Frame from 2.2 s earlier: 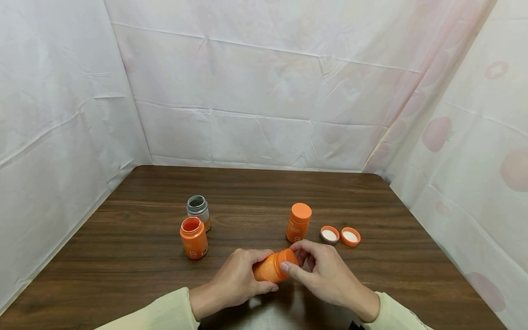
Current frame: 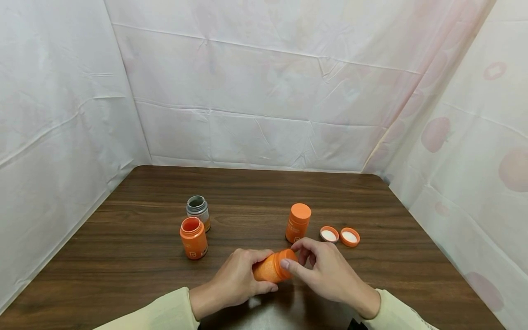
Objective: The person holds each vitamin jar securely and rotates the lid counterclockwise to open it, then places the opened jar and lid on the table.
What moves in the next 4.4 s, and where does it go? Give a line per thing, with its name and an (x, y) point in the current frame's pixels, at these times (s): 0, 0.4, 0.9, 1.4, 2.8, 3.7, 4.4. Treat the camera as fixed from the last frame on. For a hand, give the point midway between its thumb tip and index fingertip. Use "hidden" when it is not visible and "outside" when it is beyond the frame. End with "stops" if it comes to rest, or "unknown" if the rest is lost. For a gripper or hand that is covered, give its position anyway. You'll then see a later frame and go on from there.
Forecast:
orange vitamin jar: (267, 270) (267, 269) (268, 269) (268, 268) (266, 262) (263, 256) (258, 245)
orange jar lid: (289, 261) (289, 262) (290, 263) (292, 262) (302, 261) (310, 259) (318, 260)
left hand: (278, 278) (278, 279) (278, 280) (277, 279) (273, 268) (269, 262) (264, 250)
right hand: (285, 261) (283, 264) (285, 267) (289, 268) (300, 264) (307, 264) (318, 266)

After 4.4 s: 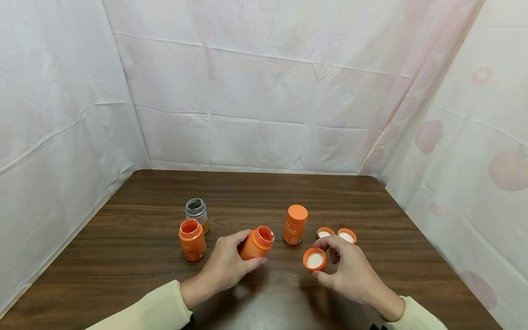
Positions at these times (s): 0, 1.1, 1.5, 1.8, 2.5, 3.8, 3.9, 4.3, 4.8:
orange vitamin jar: (256, 246) (238, 220) (232, 216) (231, 215) (227, 218) stops
orange jar lid: (314, 259) (330, 256) (335, 253) (341, 251) (353, 253) (354, 259) stops
left hand: (262, 250) (240, 220) (233, 217) (231, 216) (227, 218) (228, 208) (229, 207) (235, 206) (245, 214)
right hand: (314, 265) (331, 261) (335, 257) (341, 255) (353, 256) (356, 262) (356, 261) (352, 258) (342, 255)

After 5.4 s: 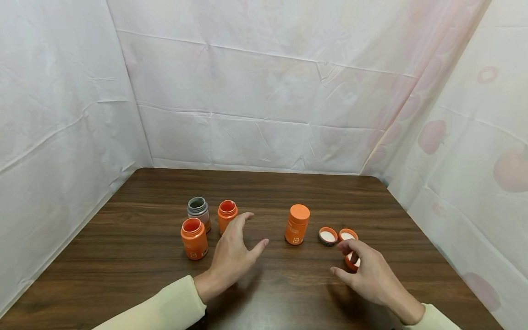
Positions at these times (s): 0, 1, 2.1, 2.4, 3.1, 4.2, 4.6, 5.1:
orange vitamin jar: (296, 230) (296, 230) (296, 230) (296, 230) (297, 229) (288, 229) (282, 234) (274, 238)
orange jar lid: (299, 214) (299, 214) (299, 214) (299, 214) (300, 213) (292, 211) (286, 215) (279, 219)
left hand: (259, 229) (273, 233) (290, 222) (293, 223) (295, 221) (292, 219) (287, 224) (279, 228)
right hand: (334, 262) (314, 276) (307, 288) stops

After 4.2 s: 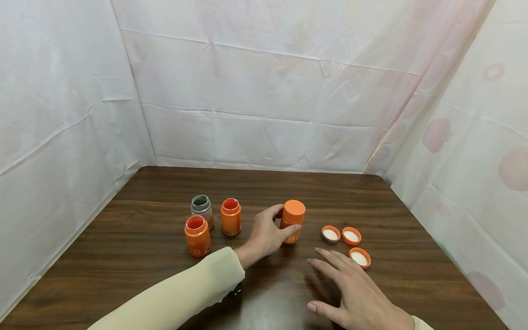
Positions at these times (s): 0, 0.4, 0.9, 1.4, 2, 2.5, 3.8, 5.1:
orange vitamin jar: (291, 227) (285, 232) (277, 236) (272, 242) (269, 250) (267, 255) (269, 265) (270, 270)
orange jar lid: (295, 209) (289, 213) (282, 217) (279, 223) (278, 231) (277, 236) (285, 256) (287, 262)
left hand: (294, 217) (290, 222) (282, 226) (278, 232) (276, 241) (274, 247) (279, 267) (281, 274)

